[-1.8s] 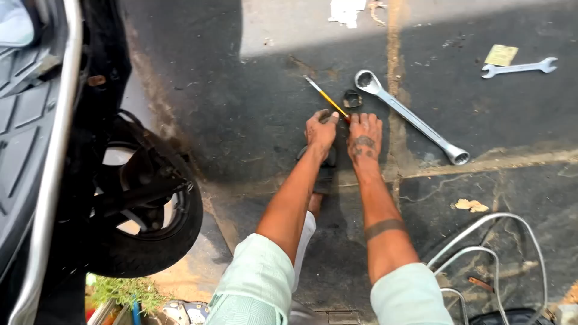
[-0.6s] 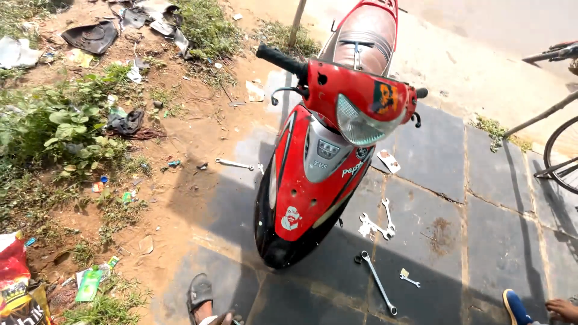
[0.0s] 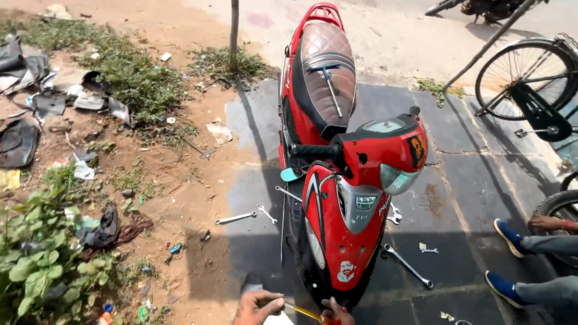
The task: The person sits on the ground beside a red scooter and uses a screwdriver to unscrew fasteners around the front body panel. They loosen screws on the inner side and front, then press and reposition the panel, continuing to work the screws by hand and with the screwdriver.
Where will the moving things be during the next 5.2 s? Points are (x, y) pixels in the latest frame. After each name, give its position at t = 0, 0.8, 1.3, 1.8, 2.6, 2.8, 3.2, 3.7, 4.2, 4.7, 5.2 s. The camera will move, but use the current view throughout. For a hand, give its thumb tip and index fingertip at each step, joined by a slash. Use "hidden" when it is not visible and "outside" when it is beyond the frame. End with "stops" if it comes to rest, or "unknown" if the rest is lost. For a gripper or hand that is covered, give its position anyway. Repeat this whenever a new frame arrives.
orange T-handle screwdriver: (309, 314) (277, 224) (285, 259) hidden hidden hidden hidden hidden hidden hidden hidden
red and silver scooter front panel: (348, 221) (348, 221) (348, 221) (351, 214) (356, 221) (355, 223) (360, 223) (354, 214) (348, 208) stops
left hand: (281, 303)/(282, 300) (285, 185)/(287, 186) (324, 177)/(339, 162) (331, 177)/(341, 168) (323, 169)/(337, 161) (320, 174)/(338, 164) (311, 183)/(334, 168) (312, 186)/(335, 166) (302, 180)/(329, 157) stops
right hand: (328, 296)/(320, 298) (284, 245)/(282, 243) (277, 268)/(284, 266) unknown

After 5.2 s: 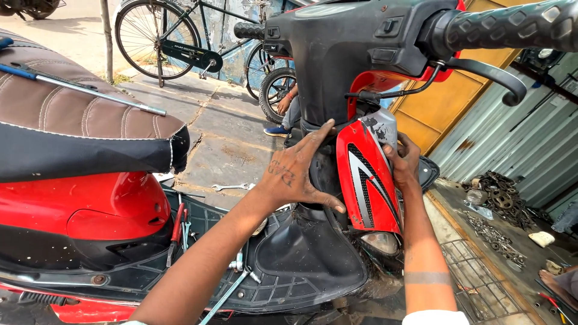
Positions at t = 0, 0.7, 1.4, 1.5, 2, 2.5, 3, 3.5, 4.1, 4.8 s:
red and silver scooter front panel: (370, 172) (353, 177) (352, 155) (352, 148) (332, 167) stops
left hand: (340, 217)/(328, 122) (341, 183)/(341, 144) (343, 187)/(337, 185) (349, 185)/(341, 190) (349, 194)/(345, 196) (338, 207)/(336, 203) (329, 217)/(341, 197) (326, 214)/(349, 199) (331, 224)/(336, 215) outside
right hand: (384, 147)/(388, 132) (368, 154)/(366, 133) (380, 151)/(374, 146) (384, 150)/(379, 148) (366, 182)/(374, 173) (335, 229)/(338, 221) (337, 232)/(339, 221) (339, 232)/(343, 222) outside outside

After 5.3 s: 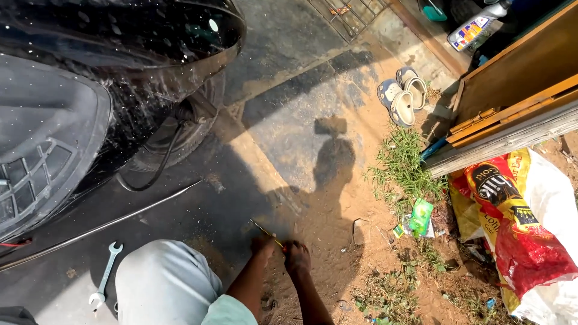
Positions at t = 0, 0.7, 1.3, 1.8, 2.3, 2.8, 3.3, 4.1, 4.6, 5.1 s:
orange T-handle screwdriver: (278, 243) (255, 162) (162, 141) hidden hidden hidden hidden hidden hidden hidden
left hand: (275, 235)/(271, 243) (161, 144)/(174, 128) unknown
right hand: (287, 250)/(285, 244) (292, 179)/(286, 169) (318, 159)/(321, 141) outside unknown

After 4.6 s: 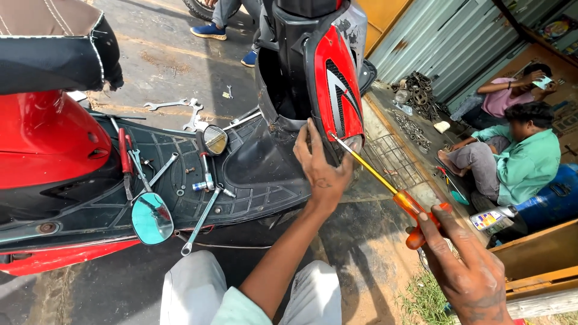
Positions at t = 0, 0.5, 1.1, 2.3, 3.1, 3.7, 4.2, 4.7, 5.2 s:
orange T-handle screwdriver: (388, 186) (384, 187) (383, 186) (380, 171) (382, 174) (378, 168) (388, 175) stops
left hand: (352, 141)/(309, 118) (345, 124)/(312, 115) (343, 121)/(313, 111) (336, 124)/(305, 110) (336, 119)/(312, 104) (350, 116)/(315, 104) stops
right hand: (429, 242)/(425, 217) (422, 218)/(422, 200) (458, 226)/(473, 206) (426, 218)/(438, 179) (393, 194)/(400, 178) (390, 202)/(381, 189) (385, 215)/(386, 201) (419, 178)/(397, 166) (393, 198)/(386, 189)

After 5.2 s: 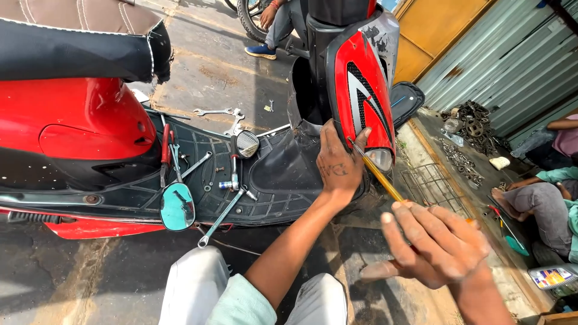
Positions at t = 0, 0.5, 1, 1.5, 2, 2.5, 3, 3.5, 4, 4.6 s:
orange T-handle screwdriver: (396, 195) (399, 196) (390, 205) (390, 203) (394, 208) (398, 198) (400, 207) (223, 174) (177, 182) (204, 185)
left hand: (369, 133)/(337, 120) (369, 133)/(340, 118) (370, 179)/(397, 175) (383, 183)/(403, 186) (382, 183)/(402, 186) (383, 172)/(403, 177) (393, 193)/(409, 198) (228, 170)/(224, 171) (198, 169)/(192, 164) (213, 188)/(204, 179)
right hand: (396, 221)/(388, 210) (449, 197)/(452, 177) (427, 235)/(416, 218) (414, 259)/(439, 244) (447, 273)/(456, 240) (442, 242)/(474, 211) unknown

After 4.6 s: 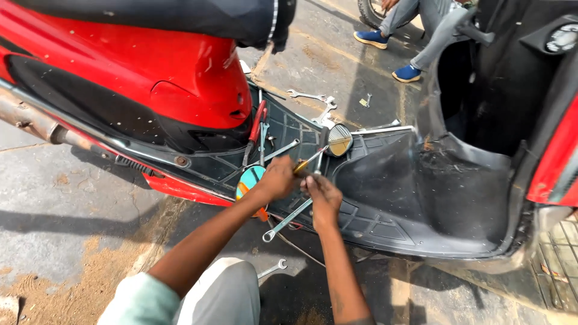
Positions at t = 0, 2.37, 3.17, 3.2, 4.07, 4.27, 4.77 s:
orange T-handle screwdriver: (289, 175) outside outside outside outside outside outside
left hand: (297, 181)/(291, 169) outside outside outside outside outside (572, 103)/outside
right hand: (308, 180)/(307, 176) outside outside outside outside outside outside

